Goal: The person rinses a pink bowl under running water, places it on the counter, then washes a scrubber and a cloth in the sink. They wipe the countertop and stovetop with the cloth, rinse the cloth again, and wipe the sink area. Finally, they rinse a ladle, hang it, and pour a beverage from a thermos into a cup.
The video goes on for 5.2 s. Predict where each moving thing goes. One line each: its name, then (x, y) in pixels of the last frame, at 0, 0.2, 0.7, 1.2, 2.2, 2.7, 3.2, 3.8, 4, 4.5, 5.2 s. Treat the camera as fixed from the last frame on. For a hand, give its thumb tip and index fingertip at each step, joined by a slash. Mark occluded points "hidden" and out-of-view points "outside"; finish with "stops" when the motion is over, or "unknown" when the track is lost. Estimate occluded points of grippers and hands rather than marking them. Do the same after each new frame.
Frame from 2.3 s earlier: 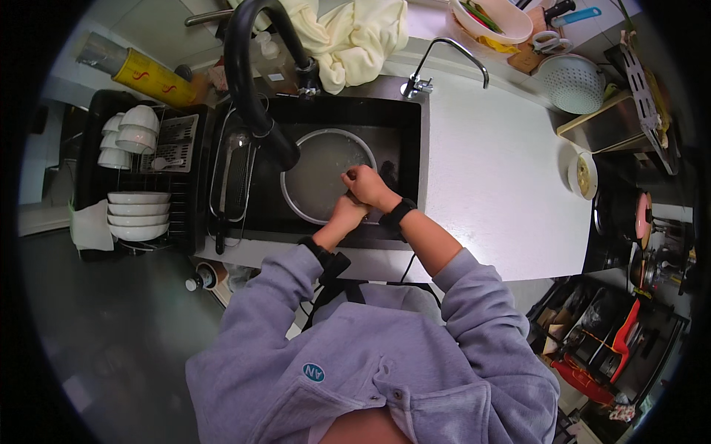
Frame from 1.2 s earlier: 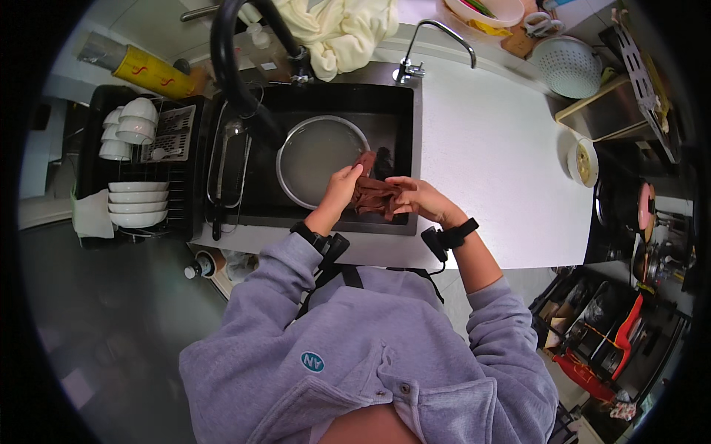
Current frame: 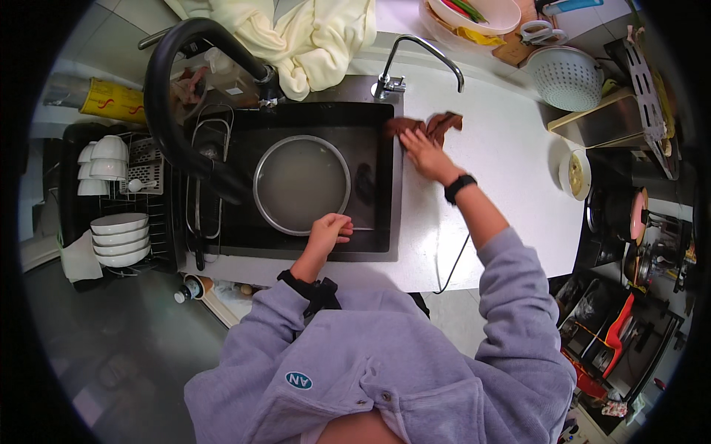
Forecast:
brown cleaning cloth: (425, 128) (425, 96) (395, 104) (349, 79) (405, 107) (411, 140) (410, 259) (256, 249) (258, 250) (437, 259) (431, 158)
left hand: (344, 217)/(349, 220) (333, 223)/(339, 226) (318, 230)/(327, 232) (311, 237)/(318, 238) (309, 235)/(315, 236) (342, 242)/(345, 242) (416, 286)/(413, 256) (259, 254)/(239, 243) (253, 255)/(246, 248) (398, 272)/(391, 261) (376, 267)/(376, 262)
right hand: (409, 157)/(403, 138) (409, 113)/(404, 96) (389, 117)/(391, 103) (331, 96)/(320, 79) (425, 108)/(427, 100) (395, 175)/(385, 155) (456, 270)/(444, 262) (436, 275)/(431, 264) (442, 293)/(440, 280) (433, 285)/(442, 263) (421, 197)/(421, 167)

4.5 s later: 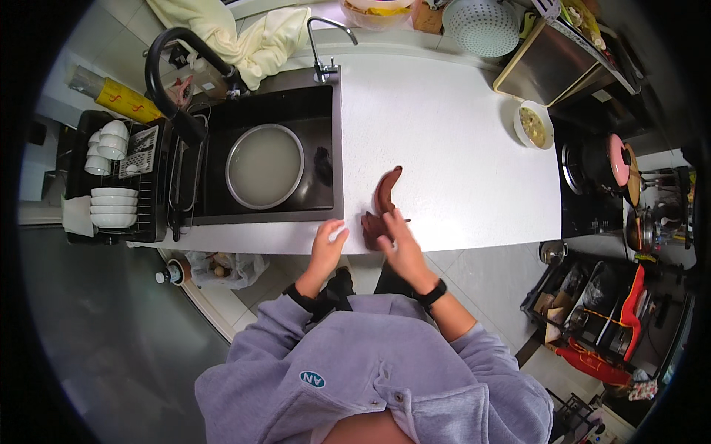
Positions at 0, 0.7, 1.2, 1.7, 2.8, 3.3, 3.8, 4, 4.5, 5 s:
brown cleaning cloth: (381, 211) (372, 129) (379, 77) (449, 130) (373, 234) (550, 233) (418, 245) (365, 249) (319, 194) (173, 53)
left hand: (344, 230)/(339, 221) (326, 229)/(327, 226) (328, 229)/(328, 227) (340, 225)/(342, 224) (378, 230)/(380, 228) (392, 225)/(391, 224) (366, 237)/(365, 228) (357, 257)/(357, 234) (271, 208)/(268, 203) (112, 78)/(120, 74)
right hand: (381, 241)/(387, 215) (367, 162)/(363, 135) (381, 93)/(386, 73) (426, 149)/(440, 137) (388, 258)/(384, 241) (546, 231)/(557, 234) (422, 246)/(417, 248) (357, 248)/(357, 253) (328, 194)/(327, 180) (165, 1)/outside

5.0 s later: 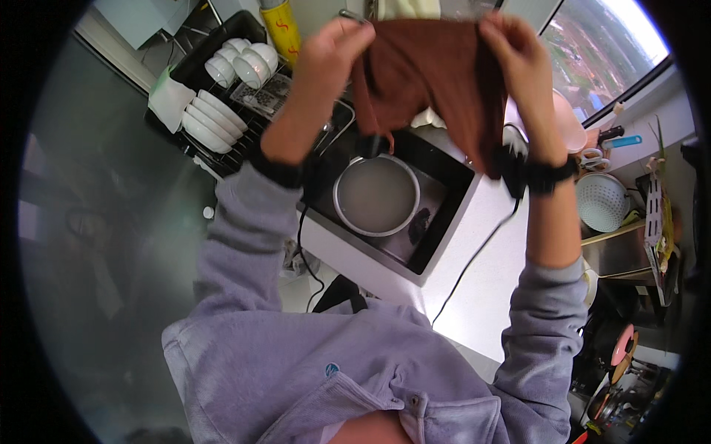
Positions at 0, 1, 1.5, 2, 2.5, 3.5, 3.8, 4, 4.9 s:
brown cleaning cloth: (431, 75) (394, 75) stops
steel ladle with black handle: (296, 154) (299, 158) (298, 161) (380, 179) (390, 174) (325, 179) (323, 175) (340, 179) (331, 208)
left hand: (369, 37)/(373, 40) (273, 195)/(265, 187) (272, 199)/(261, 192) (347, 194)/(338, 181) (367, 179)/(364, 168) (288, 179)/(287, 170) (284, 179)/(286, 167) (311, 187)/(319, 172) (316, 204)/(312, 211)
right hand: (478, 32)/(482, 25) (399, 148)/(393, 127) (367, 171)/(351, 177) (386, 177)/(375, 178) (381, 174)/(381, 174) (370, 195)/(362, 193) (388, 203)/(380, 200) (398, 205)/(390, 202) (411, 215)/(403, 211)

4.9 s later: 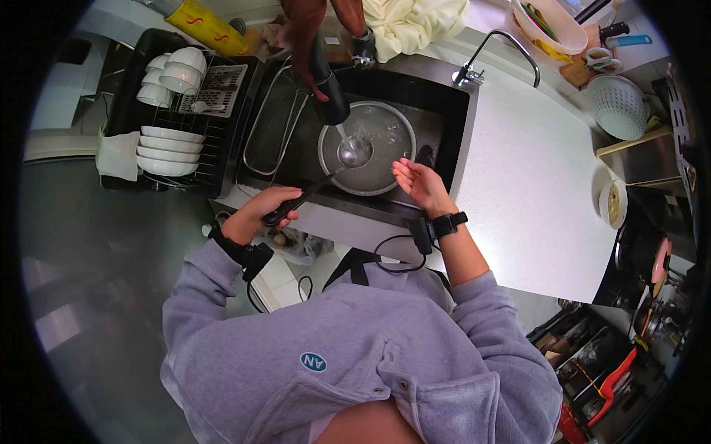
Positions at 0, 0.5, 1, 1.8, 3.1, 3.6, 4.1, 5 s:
steel ladle with black handle: (319, 185) (298, 165) (286, 146) (300, 150) (554, 374) (642, 365) (674, 310) (675, 289)
left hand: (299, 190)/(298, 199) (287, 201)/(281, 182) (272, 193)/(260, 181) (286, 194)/(272, 185) (583, 346)/(574, 348) (620, 314)/(617, 317) (629, 288)/(626, 289) (637, 297)/(634, 299)
right hand: (410, 163)/(400, 160) (354, 87)/(352, 88) (352, 90)/(350, 87) (424, 206)/(430, 197) (553, 377)/(552, 373) (639, 364)/(639, 361) (671, 306)/(671, 305) (677, 287)/(677, 283)

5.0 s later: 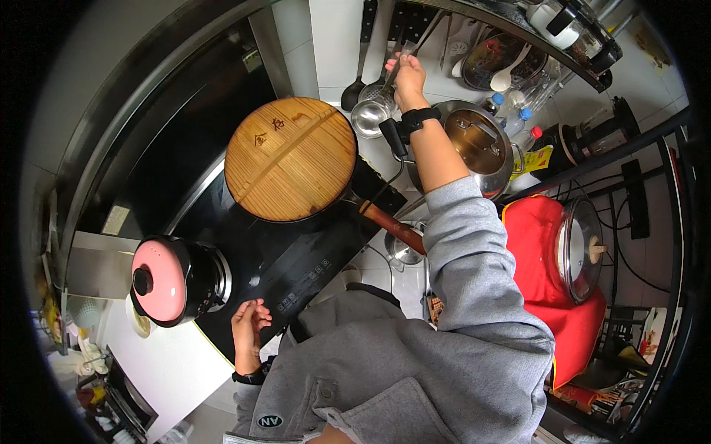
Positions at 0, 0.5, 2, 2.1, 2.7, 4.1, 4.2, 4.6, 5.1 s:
yellow and gray hand towel: hidden hidden hidden hidden (652, 350) (615, 391) (616, 383) stops
left hand: (251, 301)/(260, 302) (254, 299)/(263, 299) (327, 320)/(329, 324) (335, 323)/(337, 328) (454, 416)/(451, 415) (599, 405)/(606, 389) (602, 400)/(607, 388) (601, 389)/(601, 379) (603, 406)/(612, 397)
right hand: (403, 55)/(396, 55) (403, 60)/(396, 60) (452, 388)/(452, 381) (455, 398)/(456, 391) (512, 425)/(515, 421) (602, 431)/(607, 417) (618, 413)/(619, 400) (603, 420)/(605, 403) (607, 401)/(608, 394)

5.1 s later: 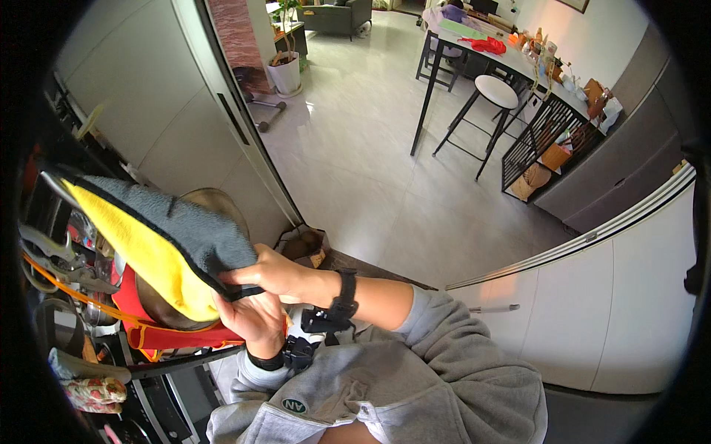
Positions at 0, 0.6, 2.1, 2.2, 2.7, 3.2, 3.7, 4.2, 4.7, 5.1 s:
yellow and gray hand towel: (172, 244) (187, 242) hidden hidden hidden hidden hidden hidden hidden hidden
patterned thermos with strap: (545, 60) (545, 60) (545, 60) (545, 60) (545, 60) (548, 63) (551, 63) (459, 28) (363, 27) (361, 14)
left hand: (208, 302)/(215, 260) (341, 218)/(345, 214) (458, 94)/(458, 98) (457, 95)/(456, 99) (465, 91)/(466, 93) (416, 62)/(415, 65) (431, 58)/(430, 60) (413, 24)/(413, 20) (364, 30)/(355, 26) (363, 20)/(365, 23)
right hand: (222, 276)/(211, 269) (427, 165)/(438, 153) (650, 255)/(666, 255) (649, 256)/(665, 259) (577, 118)/(590, 120) (543, 58)/(561, 71) (550, 57)/(559, 63) (433, 38)/(440, 36) outside/(377, 1) (361, 4)/(358, 2)

